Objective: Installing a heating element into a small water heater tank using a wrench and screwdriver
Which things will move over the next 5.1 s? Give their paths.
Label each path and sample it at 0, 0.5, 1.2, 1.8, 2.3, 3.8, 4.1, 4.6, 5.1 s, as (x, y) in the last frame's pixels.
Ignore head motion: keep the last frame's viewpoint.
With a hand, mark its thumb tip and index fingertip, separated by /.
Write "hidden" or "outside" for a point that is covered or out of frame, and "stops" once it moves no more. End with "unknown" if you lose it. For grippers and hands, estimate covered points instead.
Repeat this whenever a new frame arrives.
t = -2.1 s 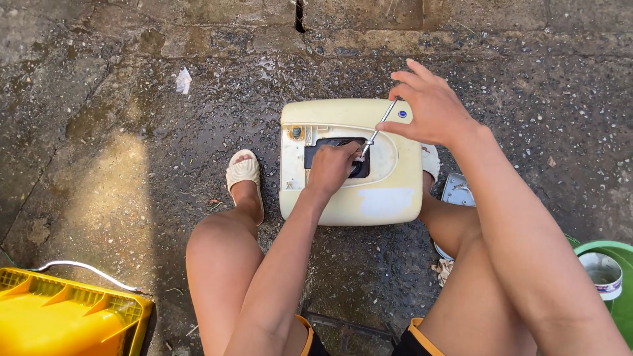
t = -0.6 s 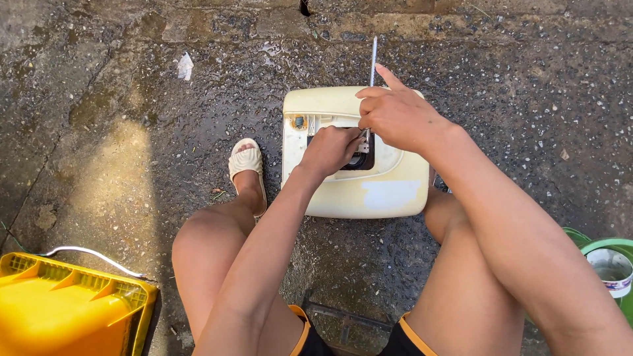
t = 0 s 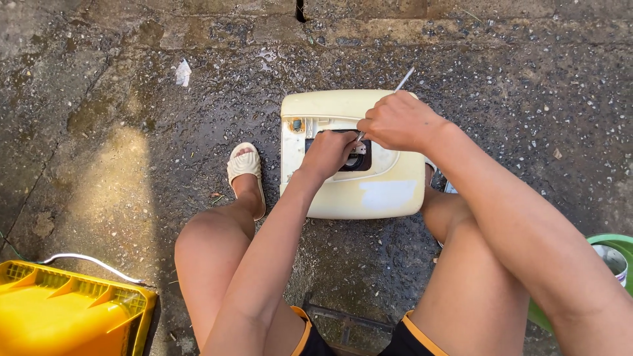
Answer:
metal T-handle socket wrench: (382, 107) (377, 96) (372, 100) (393, 123) (393, 121) (364, 94) (367, 99) (371, 102) (389, 121)
left hand: (353, 141)/(352, 144) (356, 138)/(351, 144) (356, 139)/(351, 145) (355, 141)/(351, 146) (315, 140)/(297, 121) (350, 141)/(352, 141) (352, 139)/(349, 147) (354, 141)/(346, 148) (352, 143)/(350, 143)
right hand: (366, 132)/(379, 127) (370, 127)/(371, 122) (361, 120)/(374, 121) (369, 135)/(376, 136) (369, 131)/(372, 137) (351, 126)/(368, 124) (349, 139)/(368, 123) (348, 133)/(352, 122) (357, 122)/(371, 131)

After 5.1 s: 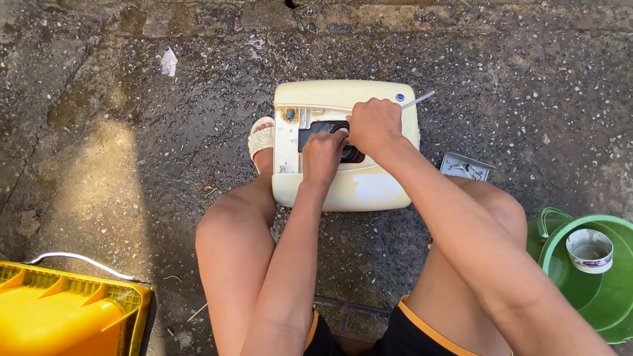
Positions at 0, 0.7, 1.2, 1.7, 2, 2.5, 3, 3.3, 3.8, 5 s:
metal T-handle socket wrench: (384, 117) (365, 122) (361, 105) (378, 121) (364, 124) (347, 116) (350, 119) (356, 125) (362, 129) (369, 121)
left hand: (348, 139)/(346, 139) (344, 139)/(342, 146) (342, 145)/(347, 148) (350, 154)/(351, 159) (346, 142)/(336, 144) (341, 143)/(338, 140) (343, 141)/(338, 142) (344, 140)/(337, 147) (343, 140)/(340, 145) (339, 158)/(343, 139)
right hand: (352, 117)/(367, 127) (366, 132)/(358, 109) (384, 113)/(367, 83) (368, 128)/(368, 89) (349, 130)/(354, 126) (345, 130)/(346, 117) (349, 130)/(349, 123) (339, 145)/(360, 125) (340, 135)/(367, 129) (341, 128)/(368, 121)

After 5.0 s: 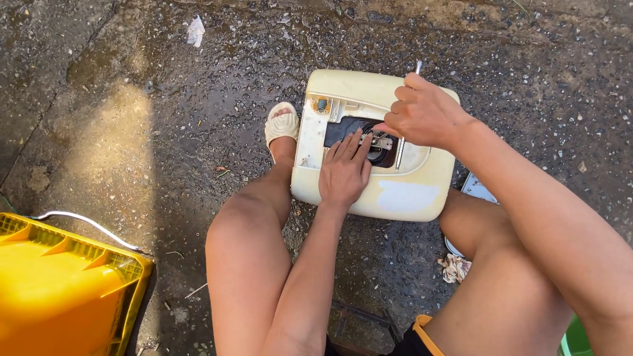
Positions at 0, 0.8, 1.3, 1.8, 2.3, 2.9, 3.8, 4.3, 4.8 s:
metal T-handle socket wrench: (407, 119) (408, 133) (423, 118) (408, 118) (406, 117) (410, 118) (405, 125) (411, 130) (414, 119)
right hand: (375, 122)/(405, 118) (388, 113)/(410, 132) (398, 107)/(428, 121) (375, 121)/(408, 121) (371, 122)/(404, 120) (376, 121)/(409, 121) (377, 113)/(409, 130) (386, 123)/(411, 134) (383, 129)/(415, 125)

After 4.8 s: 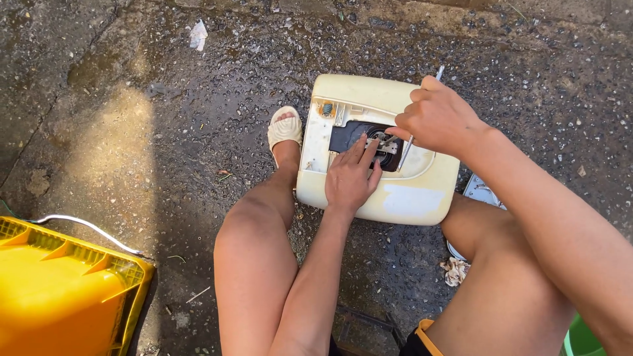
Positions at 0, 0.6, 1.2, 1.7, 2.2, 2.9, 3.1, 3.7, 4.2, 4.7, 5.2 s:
metal T-handle socket wrench: (416, 121) (406, 123) (410, 121) (411, 121) (409, 126) (413, 135) (415, 132) (416, 125) (408, 121) (406, 124) (407, 127)
right hand: (387, 131)/(417, 127) (372, 122)/(403, 128) (372, 129)/(405, 125) (374, 125)/(403, 123) (379, 117)/(404, 128) (397, 119)/(414, 140) (399, 117)/(415, 137) (382, 123)/(412, 125) (373, 127)/(404, 122) (372, 129)/(403, 125) (377, 119)/(403, 130)

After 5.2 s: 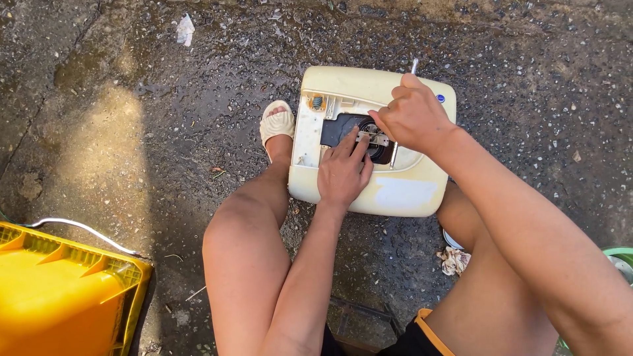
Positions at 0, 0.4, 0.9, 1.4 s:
metal T-handle socket wrench: (402, 117) (406, 127) (416, 116) (408, 116)
right hand: (371, 110)/(397, 120) (388, 105)/(406, 127) (391, 100)/(416, 124) (371, 121)/(403, 120)

